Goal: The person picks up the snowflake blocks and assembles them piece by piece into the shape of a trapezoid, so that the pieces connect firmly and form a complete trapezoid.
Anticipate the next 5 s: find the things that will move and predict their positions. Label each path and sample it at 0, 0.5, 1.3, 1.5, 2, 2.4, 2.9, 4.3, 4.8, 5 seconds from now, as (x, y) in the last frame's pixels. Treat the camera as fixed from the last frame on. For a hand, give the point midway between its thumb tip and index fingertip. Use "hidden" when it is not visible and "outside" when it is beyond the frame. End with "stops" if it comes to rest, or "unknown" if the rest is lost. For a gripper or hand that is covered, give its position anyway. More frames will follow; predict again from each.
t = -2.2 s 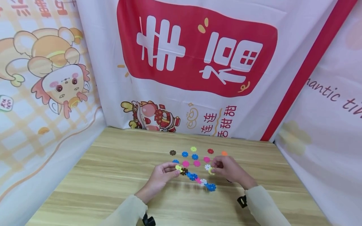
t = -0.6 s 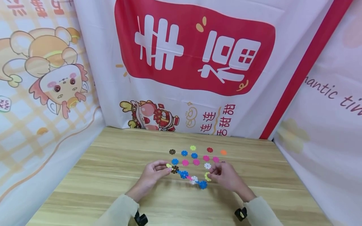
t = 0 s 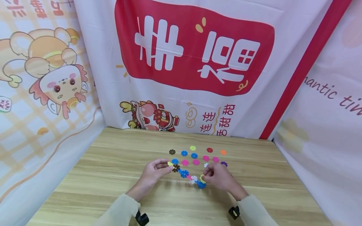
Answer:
multicolored snowflake block chain: (188, 176) (189, 176) (189, 180) (191, 179) (186, 170) (181, 169) (183, 166) (182, 161) (180, 160) (177, 163)
yellow snowflake block: (203, 179) (201, 179) (202, 183) (200, 182) (198, 176) (193, 174) hidden (194, 169) (192, 171) (190, 173)
left hand: (169, 164) (171, 163) (180, 168) (183, 167) (186, 179) (188, 182) (186, 182) (189, 179) (186, 175) (185, 175)
right hand: (200, 177) (198, 178) (199, 183) (197, 184) (194, 179) (190, 176) (190, 176) (189, 172) (187, 172) (184, 175)

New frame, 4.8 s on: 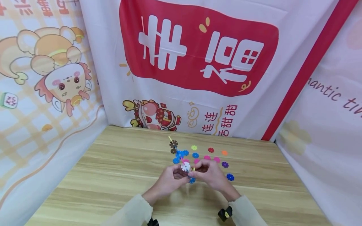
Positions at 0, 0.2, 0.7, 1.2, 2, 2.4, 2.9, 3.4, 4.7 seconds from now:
multicolored snowflake block chain: (182, 159) (178, 162) (173, 164) (172, 167) (172, 166) (172, 166) (175, 166) (177, 167) (169, 168)
yellow snowflake block: (193, 170) (191, 172) (185, 176) (184, 179) (184, 178) (185, 178) (186, 179) (186, 182) (178, 184)
pink snowflake block: (197, 161) (197, 161) (197, 161) (196, 161) (187, 169) (187, 171) (188, 173) (187, 176) (181, 178)
left hand: (187, 174) (187, 175) (182, 177) (180, 180) (180, 180) (181, 179) (184, 179) (184, 182) (175, 174)
right hand: (188, 172) (186, 174) (192, 167) (193, 163) (184, 167) (184, 170) (185, 172) (184, 176) (186, 160)

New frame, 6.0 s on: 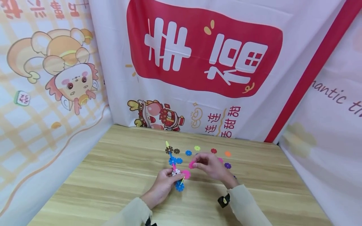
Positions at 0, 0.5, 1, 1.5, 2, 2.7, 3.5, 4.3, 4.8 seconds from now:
multicolored snowflake block chain: (174, 166) (175, 166) (174, 165) (175, 166) (173, 167) (182, 178) (189, 176) (194, 181) (199, 184)
yellow snowflake block: (183, 180) (183, 181) (183, 181) (183, 182) (181, 183) (180, 188) (173, 178) hidden hidden
pink snowflake block: (192, 164) (190, 167) (189, 168) (188, 170) (187, 171) (188, 176) (184, 172) (187, 172) (190, 173)
dark blue snowflake block: (232, 178) (232, 178) (232, 178) (232, 178) (232, 178) (232, 178) (232, 178) (232, 179) (207, 167)
left hand: (180, 171) (181, 172) (182, 172) (182, 173) (181, 174) (177, 178) (185, 173) (187, 174) (190, 175)
right hand: (189, 165) (187, 167) (186, 167) (185, 169) (184, 169) (185, 177) (197, 171) (227, 178) (203, 166)

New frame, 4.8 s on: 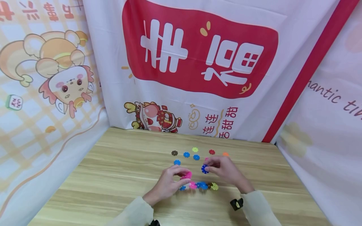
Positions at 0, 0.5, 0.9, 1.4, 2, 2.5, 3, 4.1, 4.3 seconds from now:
multicolored snowflake block chain: (197, 186) (195, 185) (195, 185) (193, 183) (186, 188) (185, 188) (186, 188) (187, 190) (187, 191)
pink snowflake block: (188, 175) (187, 173) (186, 172) (184, 173) (179, 179) stops
dark blue snowflake block: (205, 169) (192, 166) (191, 168) (187, 169) (182, 173) stops
blue snowflake block: (177, 163) (177, 163) (177, 163) (177, 163) (177, 163) (176, 163) (179, 163) (189, 167) (189, 168)
left hand: (189, 177) (187, 174) (188, 173) (186, 173) (180, 172) stops
right hand: (201, 168) (190, 165) (189, 167) (186, 168) (181, 168) (174, 162) (177, 163) (186, 168) (186, 169)

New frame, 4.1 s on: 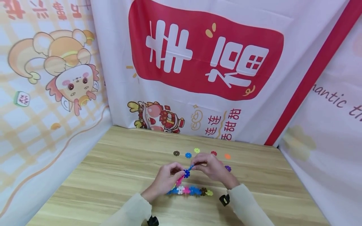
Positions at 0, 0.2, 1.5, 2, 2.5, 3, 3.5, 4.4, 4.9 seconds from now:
blue snowflake block: (198, 158) (198, 158) (198, 158) (197, 158) (197, 162) (195, 164) (194, 165) stops
right hand: (189, 169) (188, 170) (195, 161) (194, 158) (194, 160) (193, 163) (192, 164) (189, 164) (202, 158)

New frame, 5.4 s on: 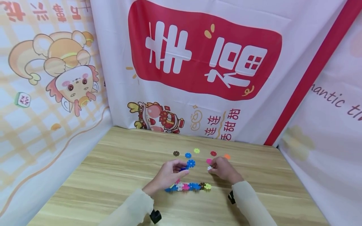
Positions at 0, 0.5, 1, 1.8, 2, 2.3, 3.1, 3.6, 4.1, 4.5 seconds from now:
multicolored snowflake block chain: (188, 187) (188, 188) (188, 188) (187, 190) (188, 191) (187, 193) (180, 199) stops
yellow snowflake block: hidden hidden hidden (172, 185) (172, 188) (171, 190) (163, 193) stops
pink snowflake block: hidden hidden (177, 181) (176, 182) (176, 184) (175, 185) (168, 189) stops
pink snowflake block: hidden hidden hidden (179, 177) (179, 179) (177, 180) (171, 184) (171, 184) hidden hidden
dark blue snowflake block: (183, 169) (183, 169) (183, 170) (183, 173) (183, 174) (181, 176) (176, 179) stops
blue snowflake block: (187, 167) (187, 167) (186, 166) hidden hidden hidden hidden (180, 175) hidden hidden
blue snowflake block: (191, 163) (191, 163) (191, 163) (191, 163) (190, 164) (189, 165) (185, 170) stops
white snowflake block: (210, 169) (208, 165) (201, 163) (197, 162) (197, 163) (195, 165) (191, 170) stops
brown snowflake block: (176, 153) (176, 153) (176, 153) (176, 153) (176, 153) (176, 153) (176, 153) (176, 153) (185, 157) (192, 161)
right hand: (206, 169) (202, 166) (198, 163) (195, 163) (194, 164) (194, 166) (191, 168) (175, 155) (176, 158) (189, 159)

